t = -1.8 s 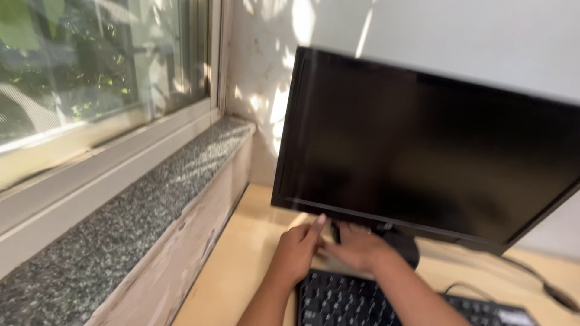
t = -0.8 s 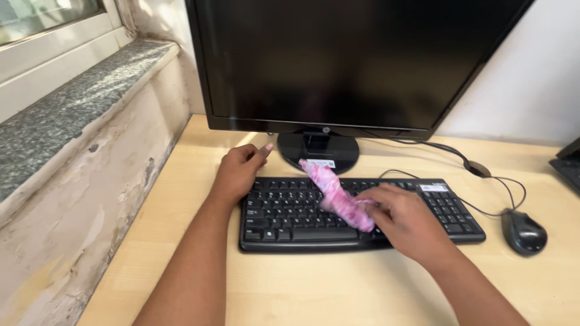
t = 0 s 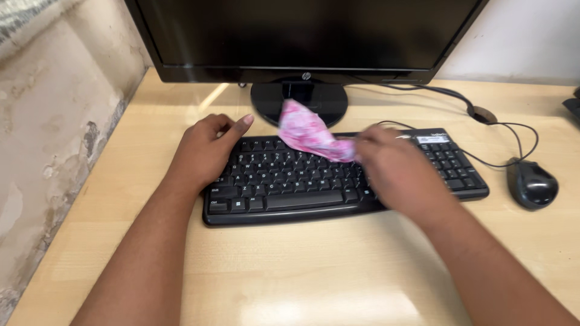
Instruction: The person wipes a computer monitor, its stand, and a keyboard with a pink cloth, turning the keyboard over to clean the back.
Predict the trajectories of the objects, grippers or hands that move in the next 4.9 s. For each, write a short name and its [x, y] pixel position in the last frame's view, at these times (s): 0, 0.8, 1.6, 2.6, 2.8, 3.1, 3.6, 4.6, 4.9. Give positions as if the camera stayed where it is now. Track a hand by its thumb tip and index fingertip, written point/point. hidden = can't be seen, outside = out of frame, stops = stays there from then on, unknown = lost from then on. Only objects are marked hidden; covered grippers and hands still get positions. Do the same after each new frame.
pink patterned cloth: [310, 134] [287, 171] [360, 145] [368, 145] [346, 145] [339, 150] [314, 156] [354, 141] [355, 142]
left hand: [249, 120]/[236, 134] [260, 115]/[246, 134] [261, 120]/[246, 140] [258, 119]/[244, 139] [258, 119]/[243, 138] [257, 120]/[244, 139] [256, 120]/[242, 138] [261, 123]/[245, 142] [263, 123]/[248, 141]
right hand: [364, 162]/[348, 150] [345, 182]/[323, 165] [375, 160]/[361, 142] [392, 154]/[372, 138] [382, 161]/[361, 138] [375, 162]/[357, 143] [347, 165]/[335, 148] [377, 154]/[370, 139] [375, 154]/[369, 140]

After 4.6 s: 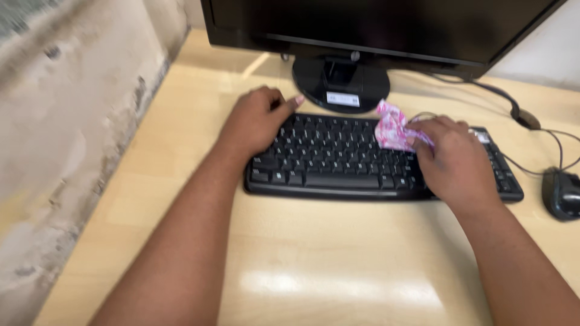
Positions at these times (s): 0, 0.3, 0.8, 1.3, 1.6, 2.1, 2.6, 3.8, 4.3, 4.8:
pink patterned cloth: [393, 129] [394, 130] [394, 130] [389, 127] [421, 121] [353, 118] [362, 126] [387, 143] [372, 128] [269, 91]
left hand: [301, 99]/[281, 117] [304, 99]/[284, 116] [303, 98]/[283, 114] [304, 98]/[283, 115] [307, 101]/[285, 110] [361, 148]/[366, 116] [396, 174]/[387, 141] [389, 148]/[380, 138] [364, 148]/[362, 158] [273, 100]/[270, 107]
right hand: [415, 145]/[411, 128] [413, 144]/[409, 130] [414, 142]/[408, 127] [408, 142]/[403, 128] [422, 131]/[423, 115] [466, 118]/[466, 121] [509, 103]/[473, 118] [486, 99]/[443, 133] [499, 98]/[439, 133] [498, 96]/[440, 135]

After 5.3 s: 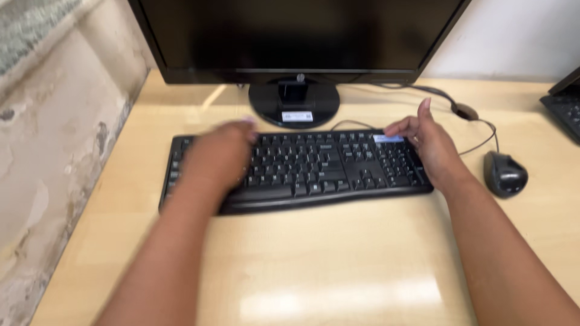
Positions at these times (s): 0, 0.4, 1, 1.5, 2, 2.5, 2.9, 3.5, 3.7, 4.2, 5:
pink patterned cloth: [247, 123] [341, 154] [320, 147] [241, 127] [248, 130] hidden hidden hidden [296, 158] [191, 121] [205, 146]
left hand: [253, 133]/[253, 131] [347, 160]/[347, 153] [331, 153]/[328, 161] [249, 140]/[250, 139] [245, 148]/[251, 141] [301, 171]/[303, 157] [243, 146]/[235, 144] [242, 135]/[229, 134] [329, 171]/[326, 152] [216, 135]/[199, 122] [177, 157]/[178, 148]
right hand: [429, 99]/[387, 136] [427, 97]/[384, 137] [423, 99]/[382, 138] [425, 99]/[384, 139] [419, 101]/[386, 140] [408, 105]/[386, 138] [398, 110]/[384, 138] stops

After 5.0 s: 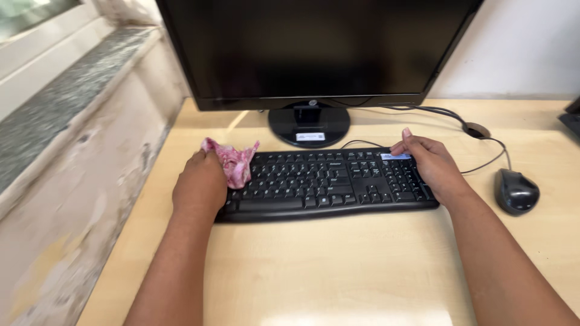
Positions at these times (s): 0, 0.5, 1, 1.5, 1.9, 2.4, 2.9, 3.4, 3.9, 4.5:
pink patterned cloth: [233, 163] [258, 254] [290, 196] [279, 175] [272, 168] [362, 173] [273, 144] [381, 185] [298, 211] [280, 174]
left hand: [210, 172]/[211, 164] [230, 246]/[230, 226] [279, 182]/[270, 174] [243, 155]/[231, 155] [234, 150]/[228, 158] [229, 150]/[228, 163] [234, 143]/[230, 157] [233, 142]/[230, 154] [238, 147]/[229, 153] [238, 151]/[229, 155]
right hand: [405, 132]/[393, 154] [376, 142]/[382, 147] [306, 204]/[300, 184] [293, 194]/[274, 180] [290, 195]/[269, 183] [369, 199]/[356, 182] [276, 178]/[260, 168] [427, 204]/[420, 191] [313, 236]/[300, 215] [284, 182]/[270, 165]

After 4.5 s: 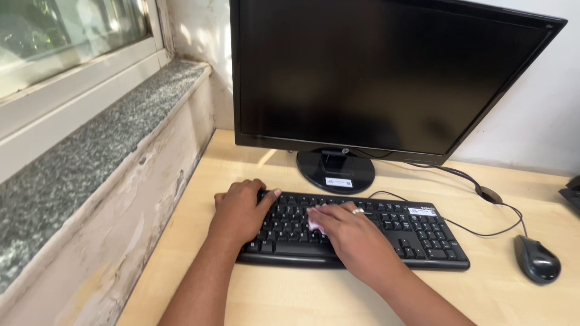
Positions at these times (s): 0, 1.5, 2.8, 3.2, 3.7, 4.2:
pink patterned cloth: [315, 220] [419, 214] hidden [408, 189] hidden hidden
black computer keyboard: [350, 231] [350, 231] [366, 203] [360, 195] [360, 212] [354, 214]
left hand: [278, 192]/[263, 195] [279, 196]/[261, 194] [255, 172]/[242, 172] [250, 173]/[240, 175] [256, 172]/[245, 173] [255, 169]/[244, 174]
right hand: [326, 231]/[312, 211] [418, 211]/[408, 203] [394, 187]/[377, 164] [424, 188]/[414, 167] [395, 165]/[407, 177] [457, 173]/[460, 179]

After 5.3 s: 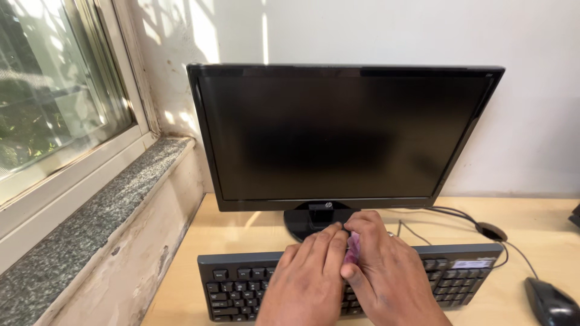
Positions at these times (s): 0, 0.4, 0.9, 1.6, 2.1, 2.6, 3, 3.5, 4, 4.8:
pink patterned cloth: [353, 247] [359, 237] [358, 236] [323, 244] [296, 251] [246, 248] [355, 256] [204, 279] outside [375, 230]
black computer keyboard: [349, 284] [348, 277] [350, 273] [340, 279] [349, 275] [345, 272] [336, 287] [327, 280] [325, 292] [308, 299]
left hand: [340, 265]/[337, 229] [342, 263]/[354, 244] [367, 263]/[356, 228] [376, 265]/[357, 242] [306, 257]/[286, 257] [260, 248]/[237, 248] [377, 269]/[353, 254] [182, 289]/[194, 279] [169, 306]/[186, 298] [404, 266]/[345, 221]
right hand: [340, 266]/[354, 227] [357, 262]/[365, 223] [374, 271]/[370, 238] [389, 235]/[394, 235] [389, 234]/[402, 248] [385, 228]/[397, 245] [385, 235]/[394, 246] [383, 229]/[391, 239] [383, 233]/[389, 243] [383, 239]/[392, 222]

